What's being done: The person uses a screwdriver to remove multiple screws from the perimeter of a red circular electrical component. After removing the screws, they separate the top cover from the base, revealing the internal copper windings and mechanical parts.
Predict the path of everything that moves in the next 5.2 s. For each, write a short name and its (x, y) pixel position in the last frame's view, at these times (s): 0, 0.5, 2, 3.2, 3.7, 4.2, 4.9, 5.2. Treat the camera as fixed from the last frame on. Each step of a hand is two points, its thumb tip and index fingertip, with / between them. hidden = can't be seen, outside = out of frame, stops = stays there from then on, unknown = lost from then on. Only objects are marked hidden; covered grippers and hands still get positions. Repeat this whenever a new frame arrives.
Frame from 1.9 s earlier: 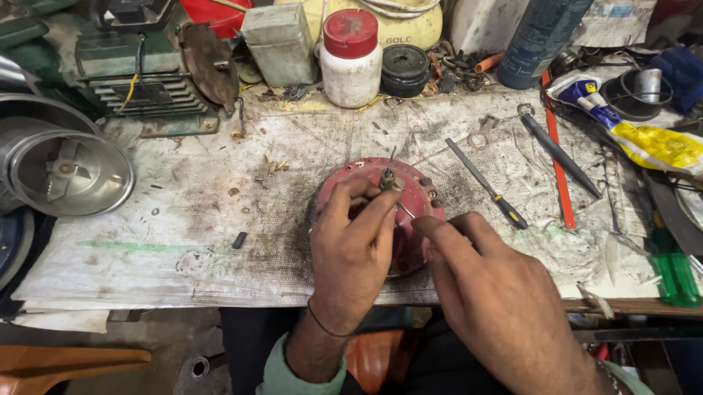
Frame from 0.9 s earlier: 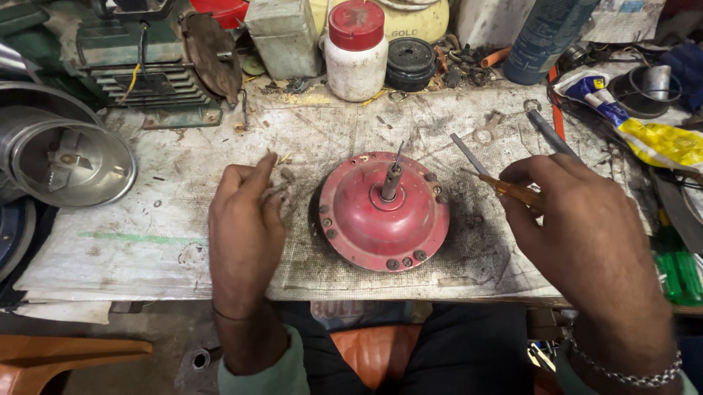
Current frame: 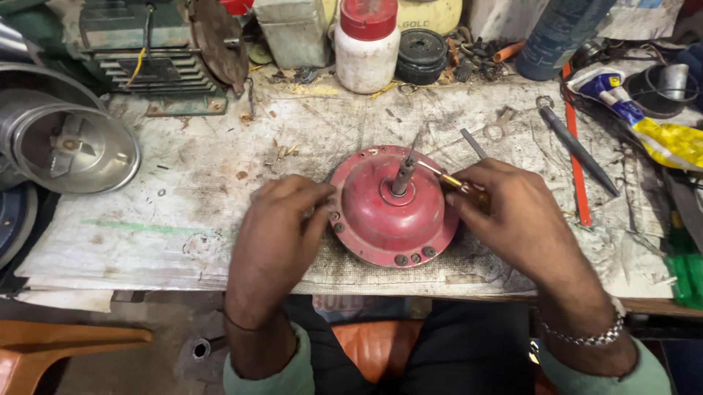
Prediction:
red circular motor housing: (393, 205) (456, 247) (430, 199) (413, 192) (408, 191) stops
amber-handled screwdriver: (455, 183) (565, 216) (475, 200) (476, 175) (463, 185) (458, 184) (458, 179) (459, 173)
dark slotted screw: (428, 251) (428, 251) (428, 251) hidden hidden hidden hidden (440, 202)
left hand: (327, 214)/(329, 194) (379, 255)/(381, 242) (405, 228)/(405, 202) (450, 221)/(454, 180) (449, 213)/(445, 173) (436, 223)/(437, 165) (436, 221)/(438, 168) (435, 219)/(431, 187)
right hand: (456, 207)/(455, 188) (546, 242)/(553, 205) (485, 213)/(478, 157) (469, 185)/(480, 150) (452, 197)/(453, 163) (451, 197)/(451, 164) (456, 192)/(455, 155) (457, 187)/(458, 146)

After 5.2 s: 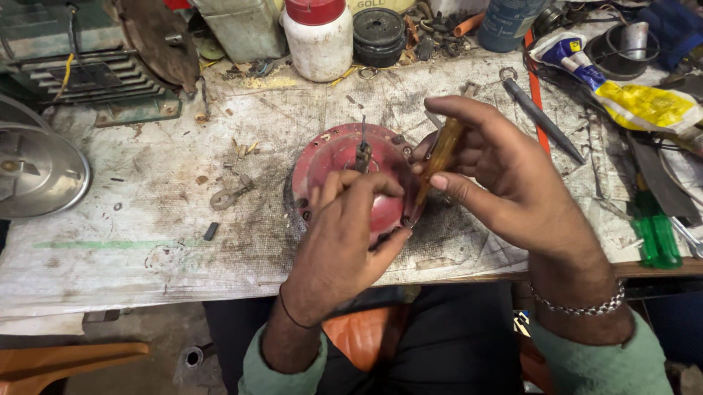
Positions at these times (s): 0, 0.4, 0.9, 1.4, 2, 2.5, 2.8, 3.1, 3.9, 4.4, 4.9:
red circular motor housing: (358, 184) (356, 184) (354, 186) (355, 186) (358, 188) (357, 188) (356, 191) (356, 191) (356, 191) (360, 190) (369, 161)
amber-handled screwdriver: (438, 159) (425, 188) (429, 201) (418, 213) (437, 199) (437, 199) (518, 158) (514, 160) (518, 164) (517, 160) (474, 138)
dark slotted screw: (406, 221) hidden hidden hidden hidden hidden hidden (252, 207) (249, 198) hidden hidden
left hand: (405, 235)/(394, 184) (405, 230)/(399, 164) (402, 238)/(409, 165) (401, 240)/(406, 163) (409, 241)/(404, 160) (414, 240)/(399, 165) (390, 241)/(373, 167) (247, 214)/(209, 154) (252, 220)/(221, 153) (329, 254)/(310, 174) (367, 227)/(382, 183)
right hand: (438, 183)/(434, 112) (431, 212)/(420, 154) (427, 231)/(422, 181) (436, 233)/(433, 175) (438, 228)/(430, 166) (450, 216)/(444, 165) (507, 171)/(544, 111) (516, 168)/(526, 139) (518, 163)/(515, 150) (512, 163)/(507, 142) (460, 149)/(486, 75)

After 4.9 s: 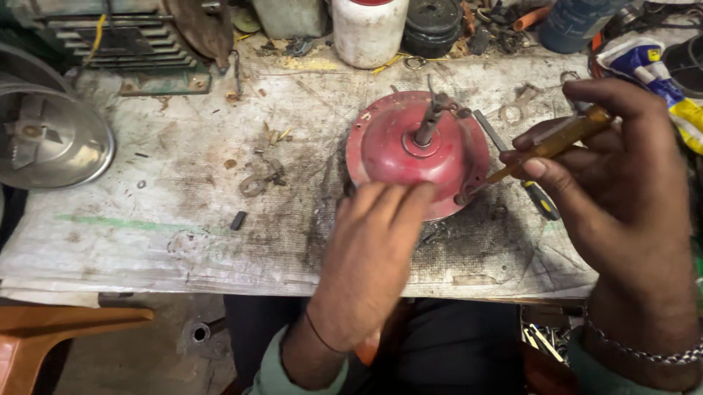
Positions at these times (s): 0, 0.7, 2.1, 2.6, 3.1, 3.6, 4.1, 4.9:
red circular motor housing: (417, 157) (416, 156) (413, 160) (413, 161) (414, 160) (411, 171) stops
amber-handled screwdriver: (546, 147) (505, 185) (516, 168) (513, 174) (508, 186) (560, 122) (527, 93) (522, 133)
left hand: (406, 226)/(430, 182) (454, 248)/(446, 155) (388, 234)/(337, 153) (386, 234)/(337, 149) (389, 234)/(337, 153) (376, 246)/(355, 223) (388, 234)/(357, 166) (347, 208)/(343, 167)
right hand: (526, 156)/(576, 79) (493, 206)/(518, 144) (496, 197)/(518, 131) (493, 200)/(516, 140) (486, 206)/(514, 154) (540, 139)/(589, 84) (514, 98)/(531, 41) (512, 159)/(527, 88)

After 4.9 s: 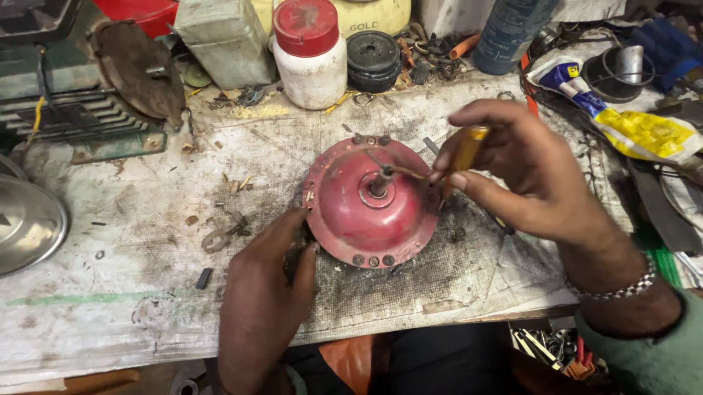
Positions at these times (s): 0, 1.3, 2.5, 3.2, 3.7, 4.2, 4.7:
amber-handled screwdriver: (461, 160) (461, 197) (450, 220) (439, 241) stops
dark slotted screw: (389, 260) (389, 260) (403, 251) stops
left hand: (313, 248)/(303, 208) (348, 268)/(304, 209) (361, 271)/(311, 224) stops
right hand: (458, 184)/(458, 120) (456, 208)/(454, 193) (444, 242)/(459, 173) (427, 264)/(441, 214) (431, 259)/(443, 206) (426, 255)/(435, 211) (431, 268)/(443, 218)

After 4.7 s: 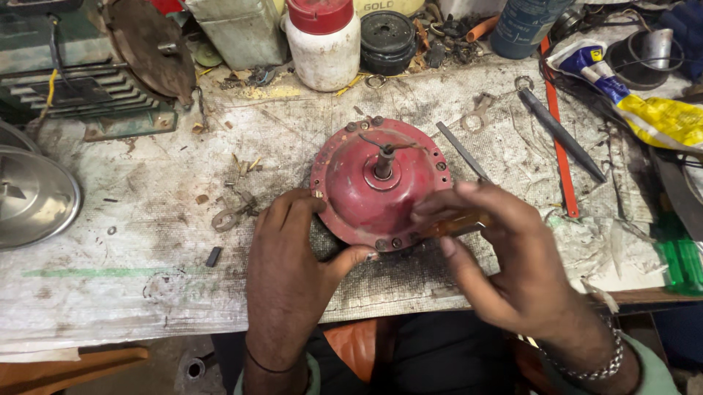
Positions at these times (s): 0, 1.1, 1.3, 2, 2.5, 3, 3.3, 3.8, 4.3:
amber-handled screwdriver: (454, 225) (458, 225) (459, 230) (454, 236) (463, 228) (476, 208) (601, 155) (434, 242) (491, 186)
dark slotted screw: (412, 238) (414, 237) (416, 238) (414, 238) (415, 236) hidden hidden hidden (362, 239)
left hand: (369, 257)/(320, 204) (226, 226)/(219, 198) (232, 225)/(221, 197) (254, 221)/(250, 201) (252, 218)/(261, 213) (409, 257)/(419, 223) (413, 258)/(423, 229) (411, 247)/(408, 212) (396, 247)/(375, 203)
right hand: (441, 252)/(457, 198) (446, 246)/(475, 194) (451, 244)/(468, 195) (448, 246)/(463, 203) (456, 250)/(471, 201) (465, 231)/(489, 172) (552, 191)/(581, 125) (434, 257)/(429, 229) (480, 203)/(488, 189)

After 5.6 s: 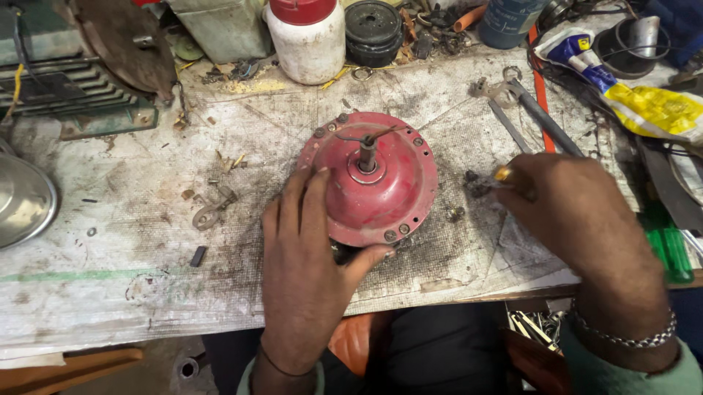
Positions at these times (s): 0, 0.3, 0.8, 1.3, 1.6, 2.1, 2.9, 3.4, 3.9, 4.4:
amber-handled screwdriver: (505, 177) (502, 157) (475, 184) (463, 201) (459, 206) (452, 211) stops
file with black and yellow handle: (516, 134) (522, 141) (531, 154) stops
left hand: (388, 255)/(321, 169) (382, 251)/(328, 179) (409, 248)/(414, 190) (410, 249)/(406, 185) (359, 253)/(277, 160) (366, 256)/(269, 158) (357, 258)/(286, 170) (371, 259)/(292, 161) (393, 250)/(313, 163) (395, 256)/(321, 174)
right hand: (498, 195)/(511, 182) (493, 188)/(510, 107) (463, 202)/(496, 142) (451, 228)/(473, 172) (451, 228)/(467, 171) (442, 229)/(457, 180) (438, 232)/(461, 178) (447, 229)/(461, 174) (436, 224)/(451, 181) (441, 234)/(460, 185)

